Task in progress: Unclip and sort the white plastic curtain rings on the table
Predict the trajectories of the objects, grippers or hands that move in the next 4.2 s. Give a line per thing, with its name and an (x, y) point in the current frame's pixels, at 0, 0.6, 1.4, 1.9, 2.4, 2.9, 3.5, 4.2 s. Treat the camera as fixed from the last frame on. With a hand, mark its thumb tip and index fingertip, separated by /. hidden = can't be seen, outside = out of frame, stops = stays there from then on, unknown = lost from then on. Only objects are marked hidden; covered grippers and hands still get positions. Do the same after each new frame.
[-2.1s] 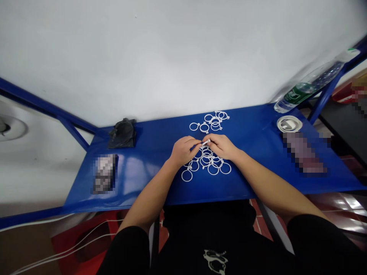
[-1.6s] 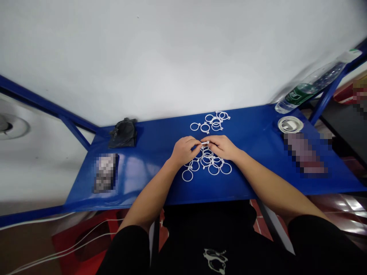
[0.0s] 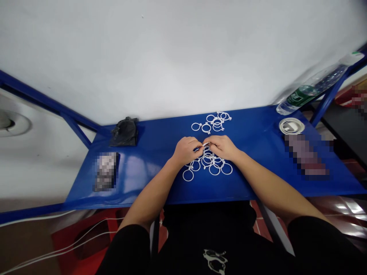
white plastic curtain ring: (206, 145) (205, 145) (205, 148) (205, 147) (205, 147) (205, 149) (209, 131) (212, 138)
left hand: (203, 146)/(201, 149) (199, 146)/(199, 148) (201, 149)/(200, 151) (200, 147)/(199, 149) (200, 147)/(199, 149) (199, 151)/(199, 152) (190, 139)/(190, 137) (185, 142)/(184, 144)
right hand: (211, 144)/(203, 145) (212, 145)/(202, 146) (211, 147)/(203, 150) (210, 147)/(201, 147) (211, 147)/(202, 148) (211, 147)/(202, 150) (217, 133)/(209, 128) (212, 138)/(207, 137)

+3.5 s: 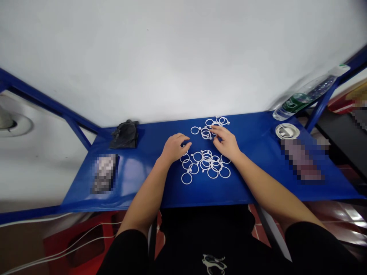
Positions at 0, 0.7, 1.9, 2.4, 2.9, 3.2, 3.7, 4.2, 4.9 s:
white plastic curtain ring: (208, 134) (211, 141) (196, 136) stops
white plastic curtain ring: hidden (183, 150) (198, 148) (203, 148) (205, 148) (212, 132) (211, 132) (210, 136) (210, 136)
white plastic curtain ring: hidden hidden hidden hidden hidden (185, 158) (185, 157) (195, 148) (200, 149)
left hand: (189, 143)/(190, 140) (184, 146)/(183, 147) (194, 145)/(195, 147) (201, 148)/(201, 150) (202, 150)/(203, 151) (192, 144)/(192, 143) (184, 154)/(187, 154) (198, 148)/(197, 148) (197, 151)/(201, 151)
right hand: (216, 137)/(208, 131) (211, 142)/(206, 141) (205, 147)/(199, 139) (207, 148)/(200, 149) (210, 147)/(202, 149) (214, 135)/(211, 126) (216, 133)/(213, 130) (205, 147)/(202, 143) (204, 149)/(201, 149)

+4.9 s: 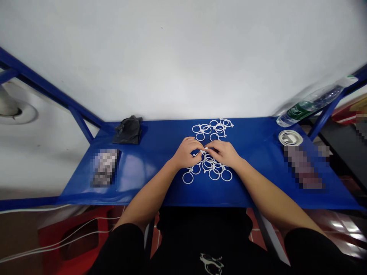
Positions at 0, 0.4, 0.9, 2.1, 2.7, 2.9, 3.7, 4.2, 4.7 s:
white plastic curtain ring: (204, 150) (203, 150) (203, 150) (203, 151) (203, 151) (203, 152) (211, 139) (205, 146) (205, 145)
white plastic curtain ring: (189, 164) (189, 164) (189, 164) (189, 164) (189, 164) (189, 164) (189, 164) (189, 164) (192, 153)
left hand: (200, 152)/(204, 152) (197, 150)/(201, 151) (196, 148)/(203, 148) (205, 152)/(207, 149) (197, 150)/(201, 152) (196, 150)/(200, 153) (191, 145)/(196, 142) (189, 149)/(193, 148) (189, 149)/(193, 149)
right hand: (207, 150)/(204, 149) (206, 151)/(204, 150) (206, 152)/(205, 151) (208, 151)/(208, 152) (207, 152)/(209, 153) (206, 153)/(207, 154) (214, 140)/(212, 135) (211, 144)/(208, 140) (209, 146)/(206, 143)

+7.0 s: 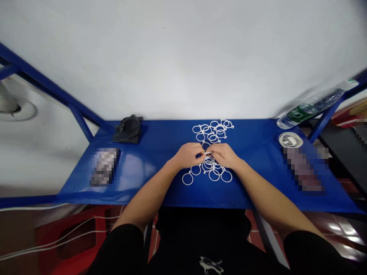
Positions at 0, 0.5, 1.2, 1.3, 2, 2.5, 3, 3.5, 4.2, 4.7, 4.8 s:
white plastic curtain ring: (208, 154) (207, 153) (194, 139) (196, 140) (191, 138) stops
white plastic curtain ring: hidden hidden hidden hidden (208, 154) (207, 150) (204, 151) (211, 139) stops
left hand: (204, 154)/(201, 157) (204, 154)/(200, 156) (196, 143)/(195, 140) (198, 145)/(197, 141) (203, 152)/(204, 153) (203, 150)/(205, 149) (197, 150)/(202, 151) (198, 145)/(203, 138) (202, 152)/(203, 152) (203, 149)/(206, 147) (203, 150)/(207, 148)
right hand: (212, 152)/(207, 156) (213, 153)/(210, 156) (212, 146)/(208, 144) (210, 149)/(205, 142) (208, 153)/(206, 151) (207, 150)/(208, 150) (205, 152)/(206, 153) (211, 144)/(210, 141) (207, 151)/(205, 148) stops

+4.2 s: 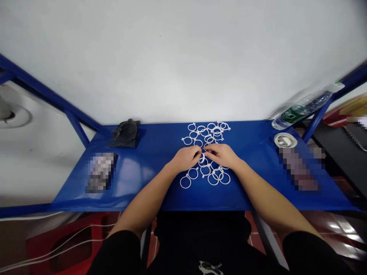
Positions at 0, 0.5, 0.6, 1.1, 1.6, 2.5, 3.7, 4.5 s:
white plastic curtain ring: (201, 157) (201, 151) (202, 152) (202, 153) (191, 144) (193, 139) (193, 139) hidden
white plastic curtain ring: hidden (203, 162) (203, 162) (203, 162) (203, 162) (202, 162) (200, 156) (204, 146)
left hand: (200, 154)/(200, 155) (200, 151)/(203, 150) (200, 152)/(204, 151) (195, 152)/(199, 156) (187, 146)/(194, 146) (196, 149)/(199, 146) (196, 158)/(200, 156) (196, 150)/(201, 143)
right hand: (204, 153)/(202, 151) (204, 152)/(203, 153) (205, 151)/(204, 152) (202, 155)/(205, 157) (206, 151)/(203, 148) (210, 157)/(203, 162) (204, 155)/(203, 157) (208, 148)/(205, 148)

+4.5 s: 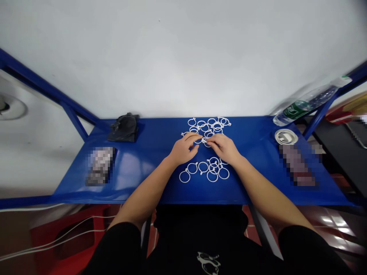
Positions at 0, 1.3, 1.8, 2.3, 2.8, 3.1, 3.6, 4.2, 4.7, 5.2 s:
white plastic curtain ring: (192, 168) (202, 153) (204, 151) (207, 151) (188, 139) (184, 140) stops
white plastic curtain ring: (203, 167) (203, 167) (203, 167) (203, 167) (203, 167) (204, 166) (198, 145) (203, 151) stops
left hand: (196, 145)/(201, 139) (202, 150)/(202, 152) (203, 150)/(202, 153) (207, 153)/(207, 155) (195, 142)/(195, 140) (206, 165)/(206, 157) (194, 143)/(196, 142) (204, 148)/(197, 155) stops
right hand: (209, 143)/(205, 143) (206, 150)/(204, 152) (208, 152)/(205, 153) (211, 150)/(206, 154) (214, 145)/(210, 144) (216, 145)/(214, 144) (205, 152)/(202, 143) (206, 150)/(207, 151) stops

